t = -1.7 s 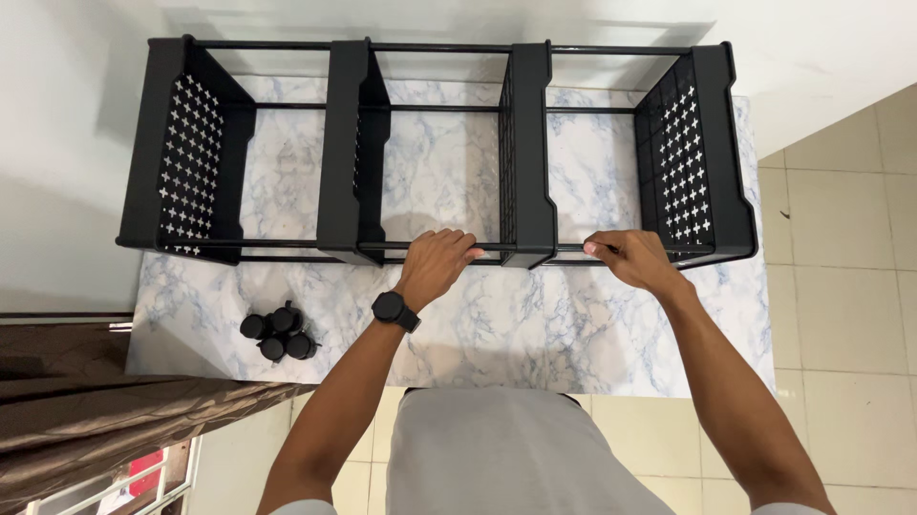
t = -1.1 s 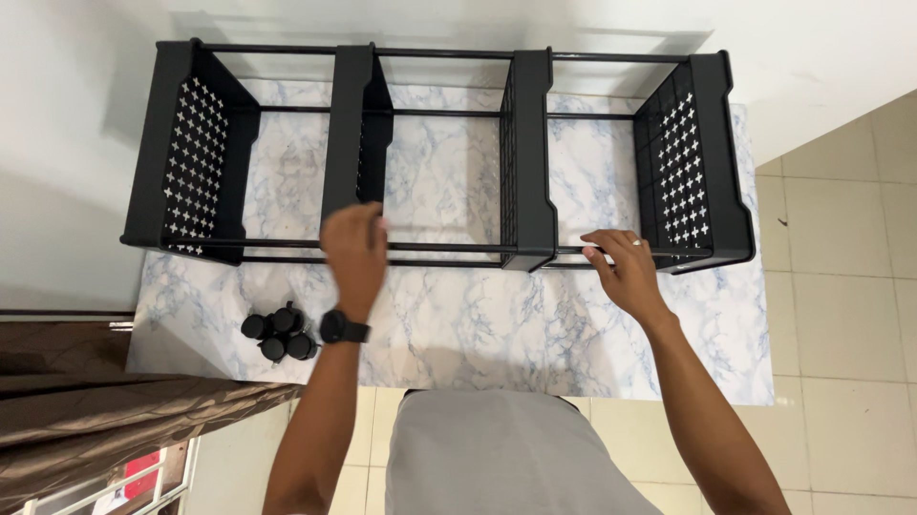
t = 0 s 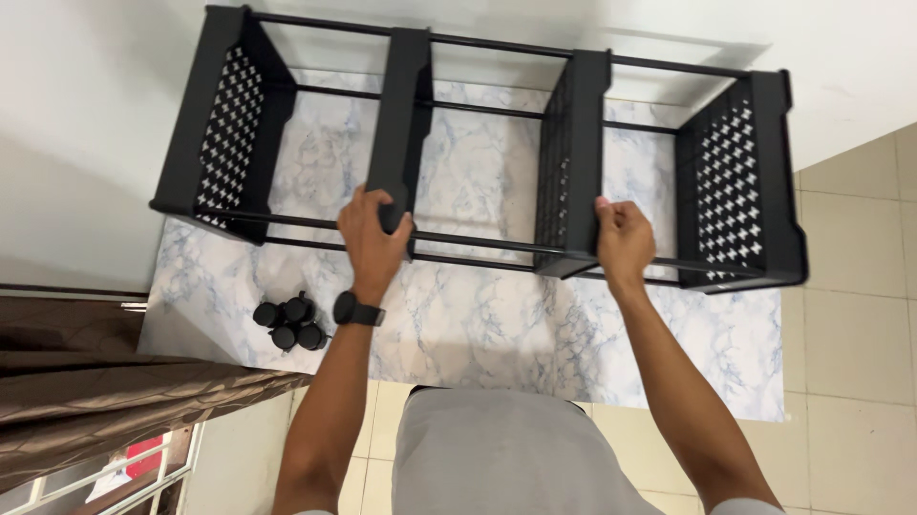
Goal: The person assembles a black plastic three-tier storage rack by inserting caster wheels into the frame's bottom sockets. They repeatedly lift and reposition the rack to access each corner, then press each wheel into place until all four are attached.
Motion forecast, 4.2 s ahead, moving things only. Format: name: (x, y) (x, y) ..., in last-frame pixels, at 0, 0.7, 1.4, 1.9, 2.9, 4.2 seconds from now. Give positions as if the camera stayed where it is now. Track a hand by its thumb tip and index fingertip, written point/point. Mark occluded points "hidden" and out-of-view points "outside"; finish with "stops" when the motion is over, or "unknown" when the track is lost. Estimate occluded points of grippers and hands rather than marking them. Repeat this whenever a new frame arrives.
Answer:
black plastic tiered storage rack: (484, 160) (597, 200) (618, 205) stops
black caster wheel: (298, 309) (298, 309) (298, 309) (298, 309) (362, 278) (488, 320)
left hand: (408, 218)/(388, 200) (535, 270)/(513, 253) (446, 260)/(443, 249) (304, 324)/(283, 318) (378, 295)/(351, 271) (517, 331)/(479, 296)
right hand: (601, 200)/(606, 214) (728, 244)/(732, 253) (757, 223)/(759, 220) (503, 239)/(502, 231) (407, 270)/(378, 263) (517, 291)/(486, 306)

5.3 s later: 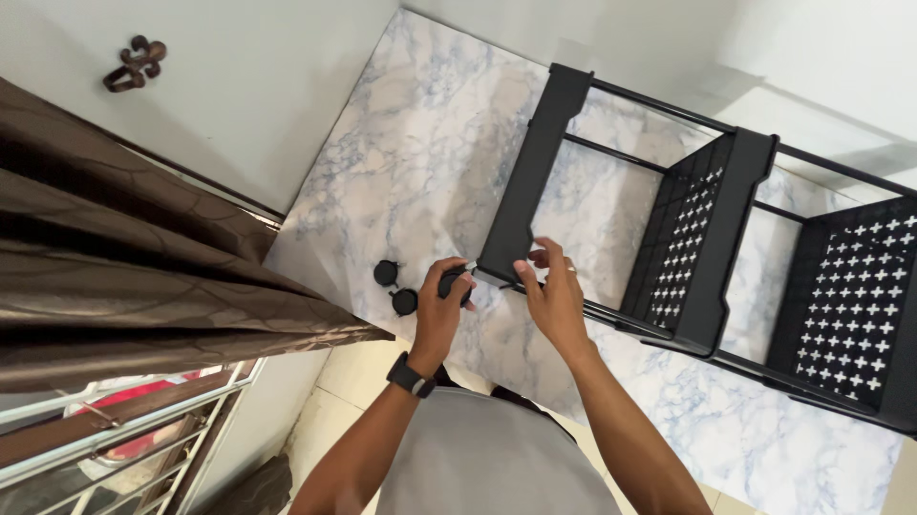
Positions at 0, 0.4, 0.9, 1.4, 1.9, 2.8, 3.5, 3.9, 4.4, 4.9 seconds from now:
black plastic tiered storage rack: (752, 257) (737, 251) (749, 249) (751, 256) (759, 250) (762, 253) (763, 259) (763, 263) (778, 261) (771, 265)
black caster wheel: (456, 285) (450, 265) (456, 258) (458, 258) (458, 261) (460, 257) (460, 257) (470, 256) (547, 261) (547, 261)
left hand: (469, 274)/(468, 263) (467, 260)/(466, 260) (474, 259)/(473, 257) (471, 253)/(472, 258) (472, 251)/(473, 257) (446, 279)/(452, 234) (421, 252)/(435, 257) (456, 275)/(460, 256) (513, 303)/(485, 263) (521, 287)/(491, 263)
right hand: (516, 262)/(539, 238) (510, 249)/(540, 222) (512, 251)/(542, 223) (508, 248)/(538, 249) (505, 246)/(537, 249) (508, 247)/(540, 243) (511, 247)/(542, 245) (515, 247)/(545, 232) (668, 350)/(667, 362) (677, 337)/(677, 331)

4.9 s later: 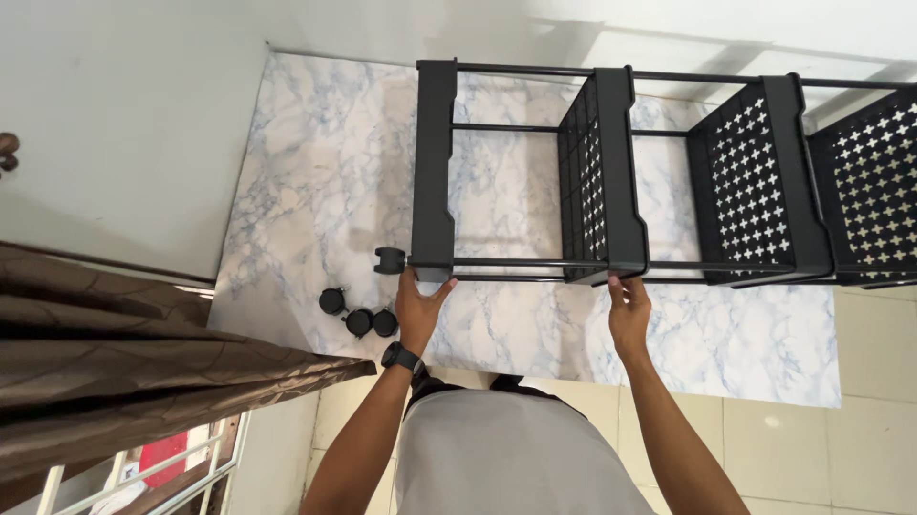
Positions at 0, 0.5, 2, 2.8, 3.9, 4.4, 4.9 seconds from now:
black plastic tiered storage rack: (666, 183) (664, 183) (646, 188) (654, 182) (625, 192) stops
black caster wheel: (384, 323) (384, 323) (384, 323) (384, 323) (380, 320) (412, 322) (423, 315)
left hand: (455, 279)/(421, 267) (447, 281)/(393, 256) (363, 212)/(315, 213) (377, 149)/(362, 157) (401, 330)/(390, 301) (430, 340)/(430, 303) (445, 320)/(444, 286)
right hand: (612, 276)/(612, 270) (634, 256)/(634, 256) (617, 151)/(619, 171) (633, 114)/(638, 130) (496, 249)/(490, 251) (440, 303)/(433, 295) (446, 290)/(448, 285)

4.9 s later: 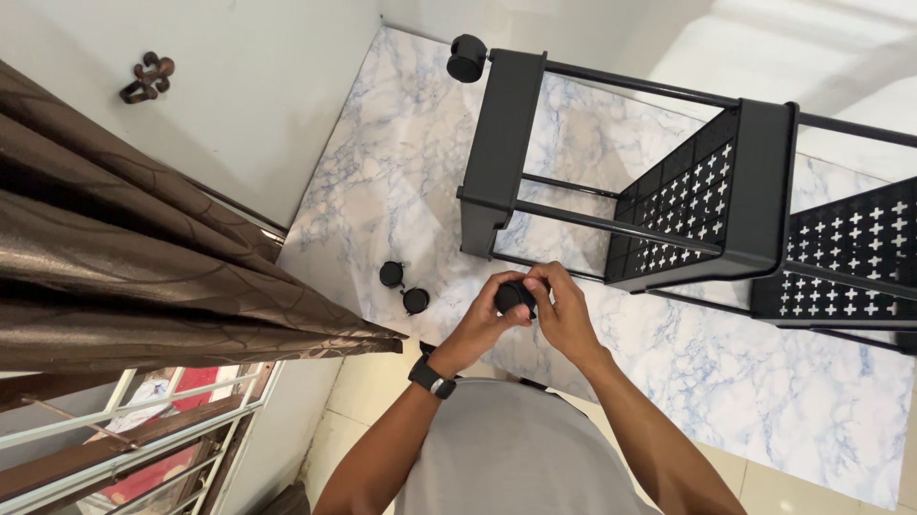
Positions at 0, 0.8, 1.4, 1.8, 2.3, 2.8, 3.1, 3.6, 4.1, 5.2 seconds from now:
black plastic tiered storage rack: (749, 226) (749, 226) (749, 226) (753, 214) (752, 201) (742, 193) (735, 194) (734, 190) (740, 197) (773, 209)
black caster wheel: (514, 299) (520, 303) (489, 291) (420, 235) (428, 178) (437, 165) (433, 154) (423, 147) (432, 150) (463, 186)
left hand: (525, 310)/(524, 278) (528, 331)/(524, 288) (510, 302)/(499, 276) (409, 226)/(416, 214) (464, 187)/(455, 179) (479, 197)/(465, 174) (476, 188)/(468, 173) (475, 192)/(465, 174) (479, 199)/(470, 172) (424, 194)/(445, 177)
right hand: (529, 282)/(531, 278) (532, 276)/(541, 283) (534, 262)/(536, 259) (521, 191)/(512, 168) (529, 195)/(525, 188) (529, 203)/(516, 183) (528, 206)/(513, 187) (524, 208)/(515, 196) (526, 206)/(515, 194) (531, 204)/(511, 191)

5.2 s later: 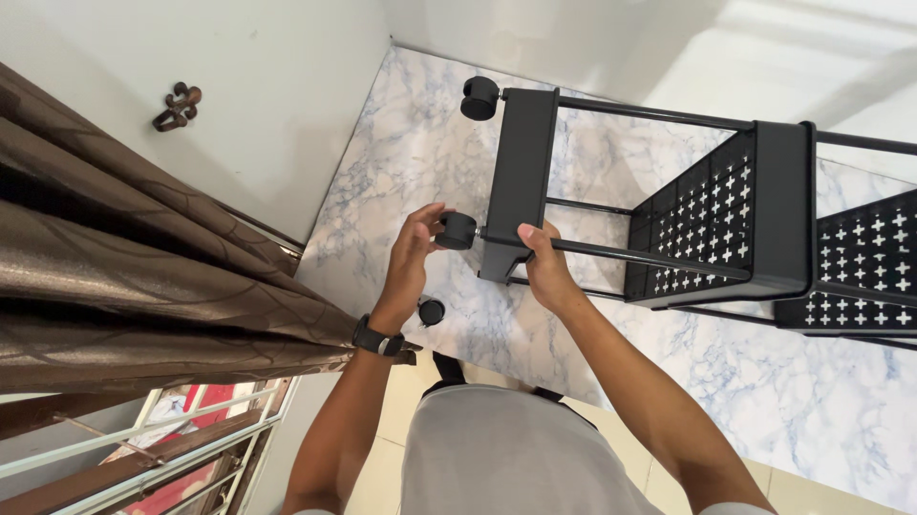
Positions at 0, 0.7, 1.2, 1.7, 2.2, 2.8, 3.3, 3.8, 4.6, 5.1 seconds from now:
black plastic tiered storage rack: (767, 229) (771, 233) (773, 235) (784, 225) (777, 245) (764, 256) (738, 235) (732, 218) (718, 221) (694, 224)
black caster wheel: (456, 230) (455, 100) stops
left hand: (423, 226)/(443, 206) (498, 295)/(465, 258) (500, 285)/(464, 260) (500, 281)/(470, 259) (484, 258)/(458, 248) (468, 259)/(438, 259) (482, 240)/(448, 241) (490, 214)/(458, 218) (428, 282)/(420, 277) (434, 321)/(419, 294)
right hand: (528, 229)/(508, 216) (626, 314)/(623, 318) (634, 309)/(655, 292) (647, 300)/(652, 296) (656, 292)/(659, 279) (653, 269)/(648, 274) (654, 241)/(650, 253) (654, 221)/(651, 231) (583, 226)/(588, 214) (467, 238)/(491, 198)

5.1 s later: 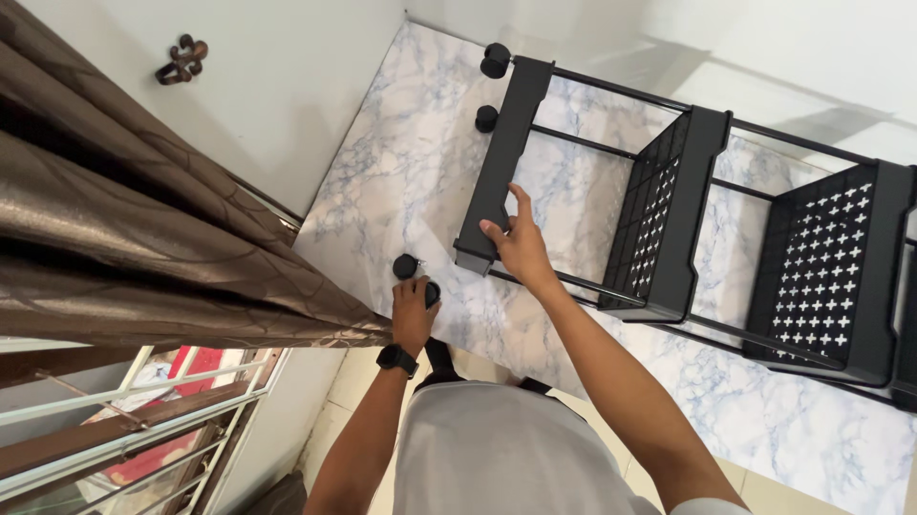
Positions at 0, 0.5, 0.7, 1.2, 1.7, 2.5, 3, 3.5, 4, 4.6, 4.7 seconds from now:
black plastic tiered storage rack: (724, 232) (733, 237) (732, 237) (732, 247) (740, 249) (731, 246) (731, 243) (729, 246) (734, 248) stops
black caster wheel: (428, 293) (413, 261) (417, 266) (420, 274) (441, 281) (434, 284) (441, 281) (446, 290) (448, 286) (443, 300) (447, 292)
left hand: (440, 305)/(428, 277) (415, 256)/(410, 253) (426, 267)/(418, 245) (438, 284)/(432, 256) (459, 283)/(451, 268) (457, 298)/(450, 276) (462, 276)/(456, 277) (452, 285)/(459, 284) (451, 276)/(462, 278) (419, 265)/(437, 261) (439, 281)/(454, 273)
right hand: (484, 225)/(513, 185) (499, 246)/(518, 204) (498, 248)/(519, 206) (498, 270)/(514, 236) (500, 270)/(509, 239) (498, 269)/(508, 240) (495, 267)/(513, 239) stops

